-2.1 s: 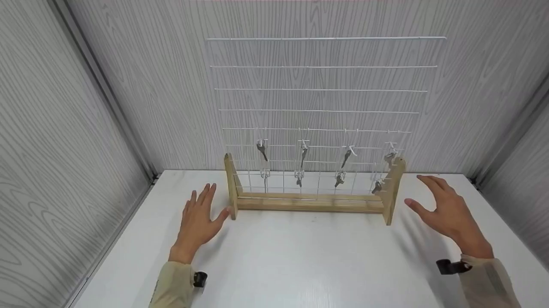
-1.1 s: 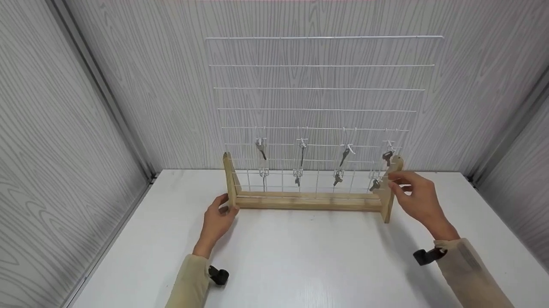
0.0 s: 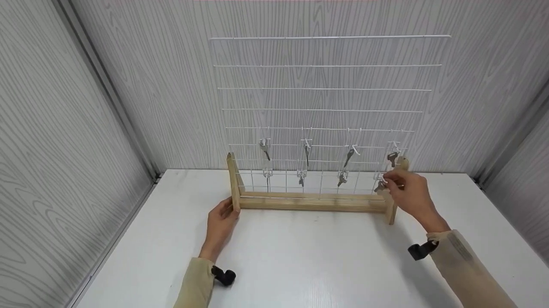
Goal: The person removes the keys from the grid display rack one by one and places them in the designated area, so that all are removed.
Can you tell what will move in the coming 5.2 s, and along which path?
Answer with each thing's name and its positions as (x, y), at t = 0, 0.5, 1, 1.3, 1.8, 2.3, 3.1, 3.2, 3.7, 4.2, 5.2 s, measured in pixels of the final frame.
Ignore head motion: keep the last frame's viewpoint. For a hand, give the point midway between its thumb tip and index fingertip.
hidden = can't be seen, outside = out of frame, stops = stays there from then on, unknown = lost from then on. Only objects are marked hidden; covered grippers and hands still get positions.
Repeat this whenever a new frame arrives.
silver key on a ring: (380, 185) (382, 187) (382, 190) (381, 193) (375, 198) (362, 201) (332, 204) (329, 206) (317, 210) (305, 215) (276, 228)
right hand: (381, 175) (382, 177) (384, 181) (381, 184) (372, 189) (360, 190) (331, 192) (327, 194) (316, 199) (303, 203) (277, 216)

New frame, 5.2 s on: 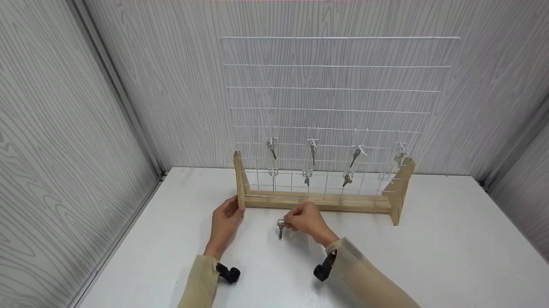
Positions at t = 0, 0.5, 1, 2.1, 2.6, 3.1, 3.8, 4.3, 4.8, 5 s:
silver key on a ring: (280, 227) (275, 230) (276, 234) (278, 236) stops
right hand: (282, 214) (276, 218) (276, 222) (275, 223) (275, 225) (279, 229) (286, 210) (306, 203) (328, 196) (335, 191)

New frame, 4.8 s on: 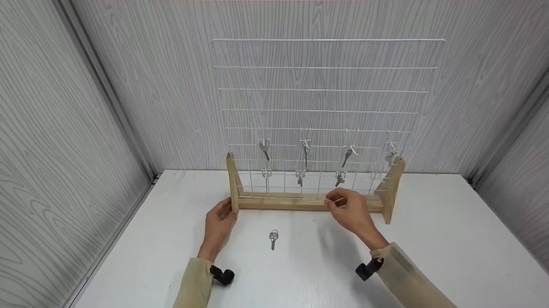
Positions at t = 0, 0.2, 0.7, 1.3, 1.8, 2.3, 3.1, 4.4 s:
silver key on a ring: (340, 179) (340, 179) (340, 179) (340, 178) (338, 178) (337, 178) (340, 185) (333, 196)
right hand: (322, 196) (328, 191) (342, 179) (342, 171) (340, 170) (340, 171) (342, 174) (330, 183)

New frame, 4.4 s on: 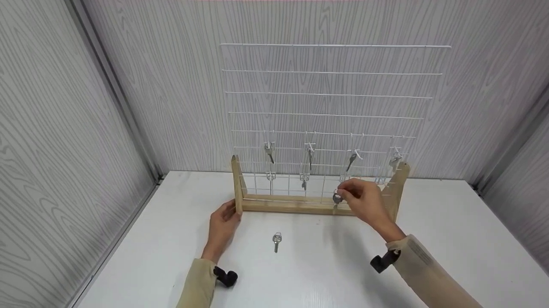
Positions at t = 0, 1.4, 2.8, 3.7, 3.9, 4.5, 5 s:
silver key on a ring: (337, 199) (299, 229) (285, 241) stops
right hand: (334, 187) (294, 216) (281, 229) (284, 222) (286, 218) (297, 204) (302, 188)

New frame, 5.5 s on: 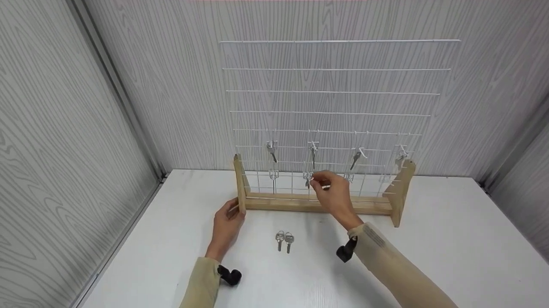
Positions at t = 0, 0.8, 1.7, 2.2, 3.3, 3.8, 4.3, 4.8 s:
silver key on a ring: (308, 181) (308, 183) (311, 186) (310, 192) (312, 203) (311, 210) (308, 216) (305, 223)
right hand: (307, 175) (307, 173) (309, 175) (307, 181) (311, 194) (309, 198) (307, 203) (305, 211)

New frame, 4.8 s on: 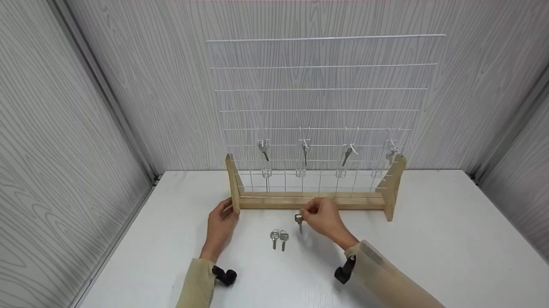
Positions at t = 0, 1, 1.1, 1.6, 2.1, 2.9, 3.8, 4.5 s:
silver key on a ring: (299, 221) (294, 236) stops
right hand: (299, 209) (294, 223) (294, 224) (292, 226) (290, 228) (290, 224) (285, 202) (273, 183)

